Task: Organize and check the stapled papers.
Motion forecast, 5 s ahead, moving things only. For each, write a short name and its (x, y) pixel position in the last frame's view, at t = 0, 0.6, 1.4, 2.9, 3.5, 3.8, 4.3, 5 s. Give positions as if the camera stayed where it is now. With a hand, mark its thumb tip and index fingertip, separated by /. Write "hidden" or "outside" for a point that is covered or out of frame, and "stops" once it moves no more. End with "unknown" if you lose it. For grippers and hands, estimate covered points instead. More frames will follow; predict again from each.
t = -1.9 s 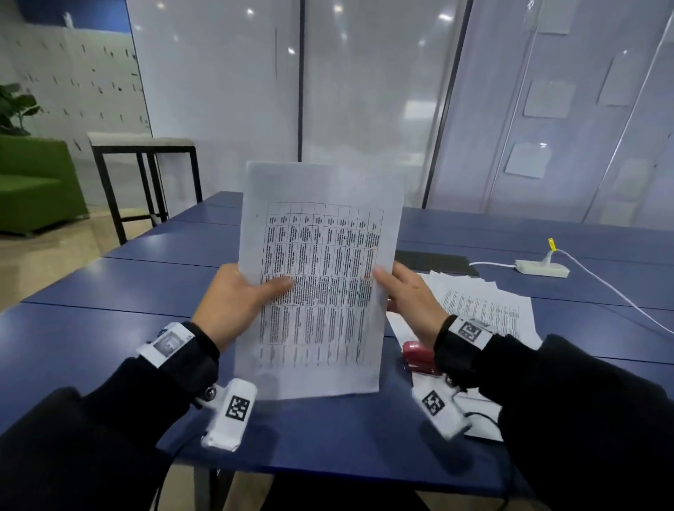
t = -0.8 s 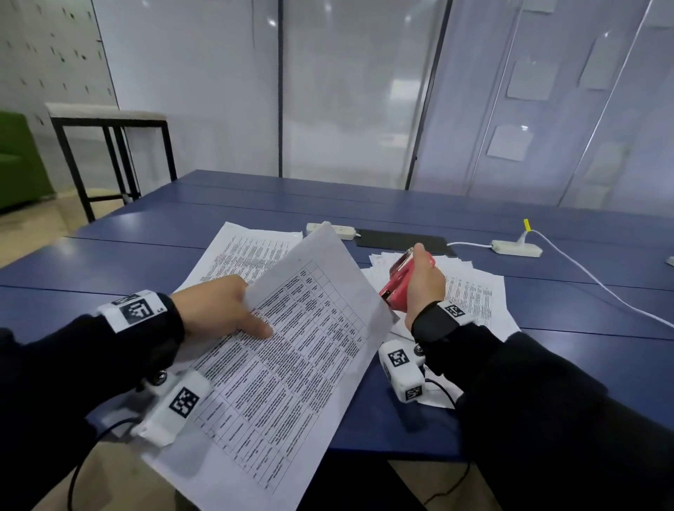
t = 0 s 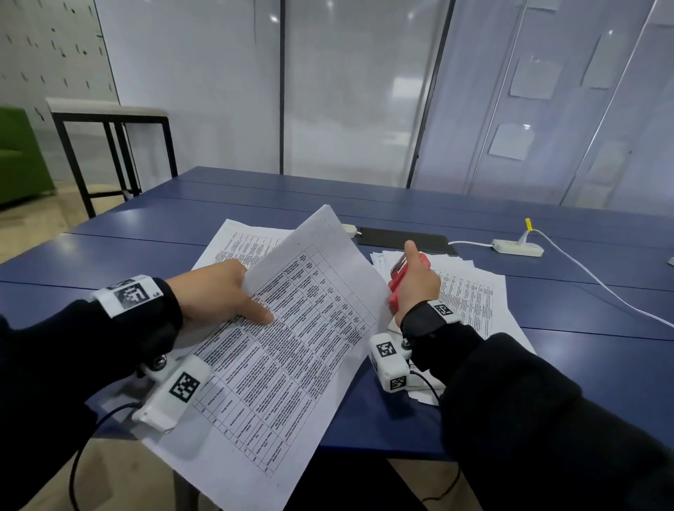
red stapler: (402, 280) (412, 300) (431, 322) stops
set of printed sheets: (276, 356) (256, 351) (279, 293) (249, 266) stops
left hand: (275, 320)/(267, 315) (247, 320)/(250, 313) (241, 300)/(238, 290) (200, 277)/(184, 288) (194, 274)/(174, 277) (197, 285)/(189, 277) (204, 285)/(196, 272) (219, 263)/(213, 253)
right hand: (408, 242)/(400, 267) (393, 265)/(398, 282) (320, 288)/(316, 289) (283, 284)/(285, 283) (287, 291)/(288, 290) (294, 298)/(288, 300) (264, 302)/(271, 288) (322, 253)/(330, 245)

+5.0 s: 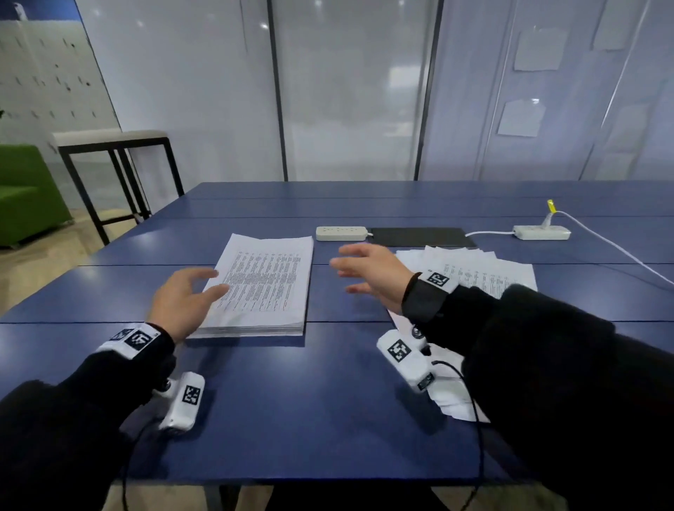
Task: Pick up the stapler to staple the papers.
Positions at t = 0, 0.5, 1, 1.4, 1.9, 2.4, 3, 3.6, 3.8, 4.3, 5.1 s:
red stapler: (458, 327) (458, 327) (425, 346) (333, 292) (350, 339) (319, 335) (408, 302) (430, 323) (426, 322) (423, 320) (418, 325)
set of printed sheets: (484, 282) (484, 282) (491, 300) (484, 285) (511, 286) (501, 356) (473, 358) stops
left hand: (228, 285)/(221, 275) (428, 325)/(438, 291) (404, 351)/(406, 337) (319, 315)/(320, 306) (340, 353)/(337, 346) (303, 346)/(309, 338) (391, 321)/(393, 304) (416, 326)/(421, 316) (408, 327)/(416, 317) (405, 329)/(407, 320) (397, 326)/(402, 321)
right hand: (333, 265)/(341, 254) (515, 304)/(549, 304) (524, 294)/(534, 291) (528, 269)/(509, 255) (556, 247)/(538, 245) (469, 306)/(455, 285) (437, 351)/(417, 296) (446, 335)/(425, 307) (443, 333)/(425, 309) (441, 302)/(424, 306) (442, 320)/(429, 325)

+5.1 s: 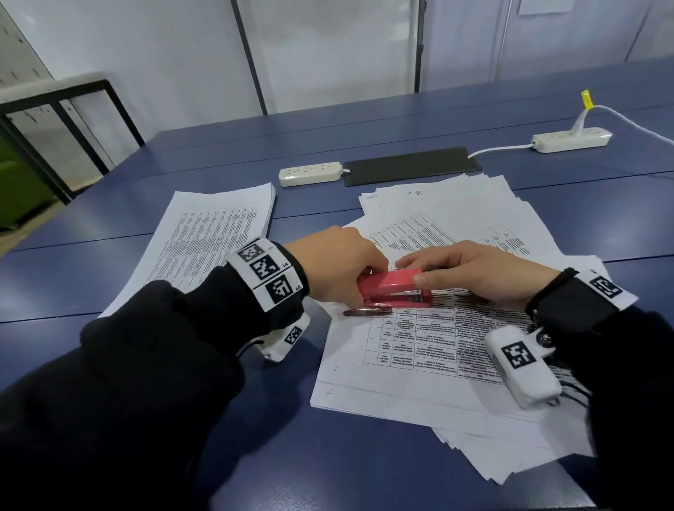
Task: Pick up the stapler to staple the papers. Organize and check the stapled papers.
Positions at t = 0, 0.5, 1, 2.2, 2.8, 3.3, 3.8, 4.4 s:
red stapler: (392, 290) (362, 291) (421, 257) hidden hidden hidden hidden (241, 380)
left hand: (364, 294)/(371, 286) (337, 301)/(348, 284) (391, 260)/(397, 226) unknown
right hand: (419, 283)/(407, 288) (416, 272)/(395, 274) (427, 248)/(413, 266) unknown

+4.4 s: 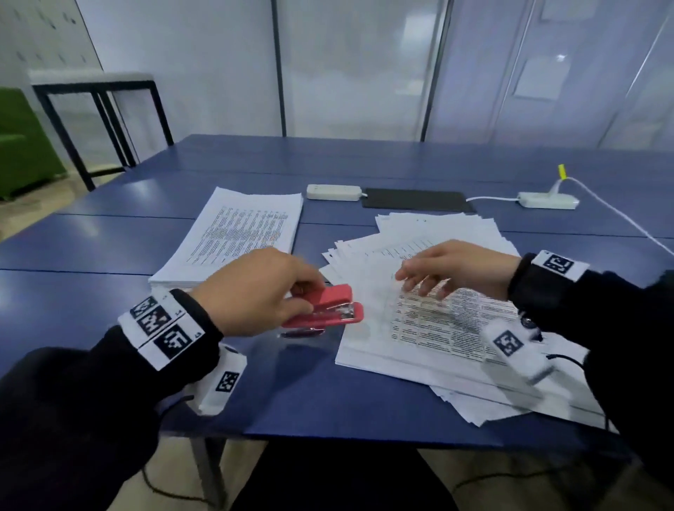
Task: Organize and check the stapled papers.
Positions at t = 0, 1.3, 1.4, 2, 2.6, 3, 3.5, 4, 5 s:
red stapler: (321, 309) (211, 340) (197, 344) stops
set of printed sheets: (458, 327) (420, 201) (413, 185) (378, 178) (366, 176) (363, 184) (360, 203) (356, 207) (359, 211)
left hand: (311, 305)/(321, 294) (349, 217)/(322, 179) (346, 178)/(338, 162) (348, 146)/(303, 107) (321, 123)/(286, 94) (309, 141)/(282, 124) (314, 169)/(293, 156) (311, 144)/(306, 133) (324, 168)/(321, 166)
right hand: (398, 273)/(402, 282) (467, 184)/(459, 167) (464, 165)/(454, 151) (418, 148)/(421, 143) (406, 129)/(416, 118) (404, 146)/(404, 142) (396, 174)/(399, 164) (404, 150)/(401, 149) (404, 165)/(403, 160)

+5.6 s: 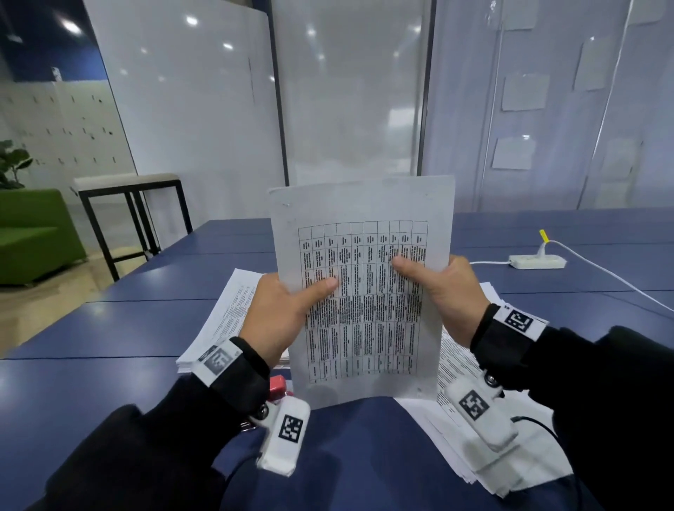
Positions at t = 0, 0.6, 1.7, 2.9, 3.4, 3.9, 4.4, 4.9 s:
red stapler: (270, 394) (270, 394) (311, 349) (384, 327) (385, 326) (381, 332) (440, 370) (441, 357)
set of printed sheets: (362, 295) (344, 304) (126, 445) (267, 450) (270, 447) (265, 449) (275, 427) (276, 373)
left hand: (344, 275)/(320, 278) (311, 287)/(315, 280) (108, 391)/(123, 376) (272, 400)/(269, 382) (265, 396)/(272, 382) (253, 400)/(262, 386) (267, 386)/(266, 373) (241, 359)/(241, 344)
right hand: (397, 260)/(396, 260) (381, 271)/(375, 270) (303, 319)/(308, 335) (385, 286)/(381, 305) (384, 291)/(382, 312) (368, 297)/(371, 319) (399, 345)/(414, 333) (323, 359)/(315, 358)

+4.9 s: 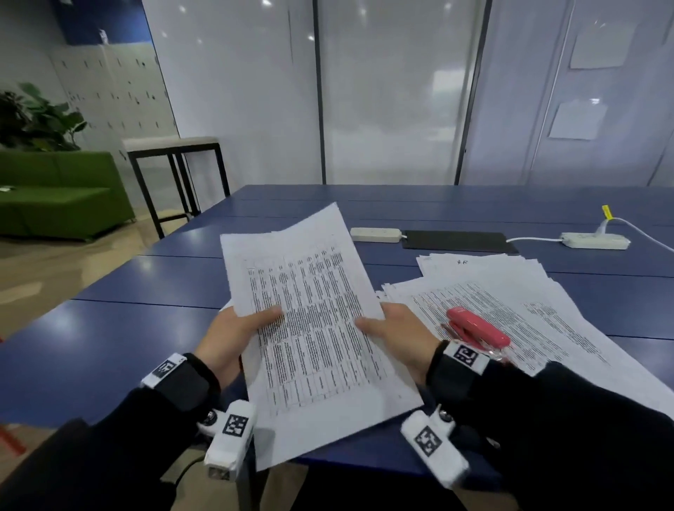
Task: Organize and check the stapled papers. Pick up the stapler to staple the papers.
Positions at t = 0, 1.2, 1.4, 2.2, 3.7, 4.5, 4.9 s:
red stapler: (477, 331) (477, 331) (477, 331) (477, 331) (474, 335) (496, 324) (506, 290)
set of printed sheets: (313, 329) (292, 276) stops
set of printed sheets: (490, 327) (490, 327) (490, 327) (490, 327) (481, 348) (490, 349) (481, 330)
left hand: (278, 315)/(279, 301) (237, 304)/(239, 306) (240, 303)/(241, 304) (232, 295)/(240, 297) (437, 399)/(428, 379) (405, 323)/(395, 317) (402, 309)/(392, 299)
right hand: (358, 321)/(350, 319) (322, 299)/(329, 295) (325, 298)/(331, 297) (333, 299)/(336, 304) (473, 333)/(468, 323) (499, 336)/(497, 317) (507, 298)/(509, 290)

